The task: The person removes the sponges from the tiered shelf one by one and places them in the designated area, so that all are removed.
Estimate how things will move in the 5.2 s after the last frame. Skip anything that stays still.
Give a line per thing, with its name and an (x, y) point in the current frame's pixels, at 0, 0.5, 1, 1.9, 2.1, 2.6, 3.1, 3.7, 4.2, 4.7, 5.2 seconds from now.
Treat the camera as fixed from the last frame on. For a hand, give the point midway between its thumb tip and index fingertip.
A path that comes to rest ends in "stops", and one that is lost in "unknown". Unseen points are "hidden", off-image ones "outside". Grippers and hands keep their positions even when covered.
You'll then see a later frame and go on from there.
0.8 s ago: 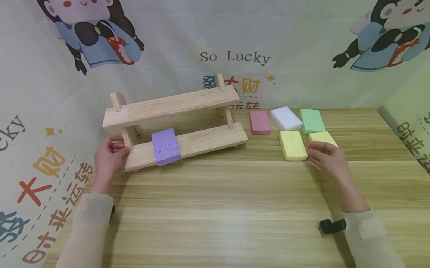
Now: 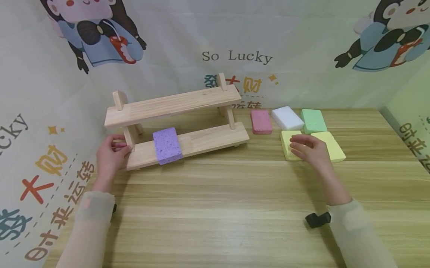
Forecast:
purple sponge: (167, 145) (167, 145) (167, 145) (167, 145) (167, 145) (166, 146) (175, 149) (202, 140) (232, 135) (256, 137) (261, 149)
right hand: (281, 140) (261, 136) (228, 138) (183, 147) (179, 148) (176, 148) (188, 151) (214, 144) (240, 140) (261, 143) (265, 150)

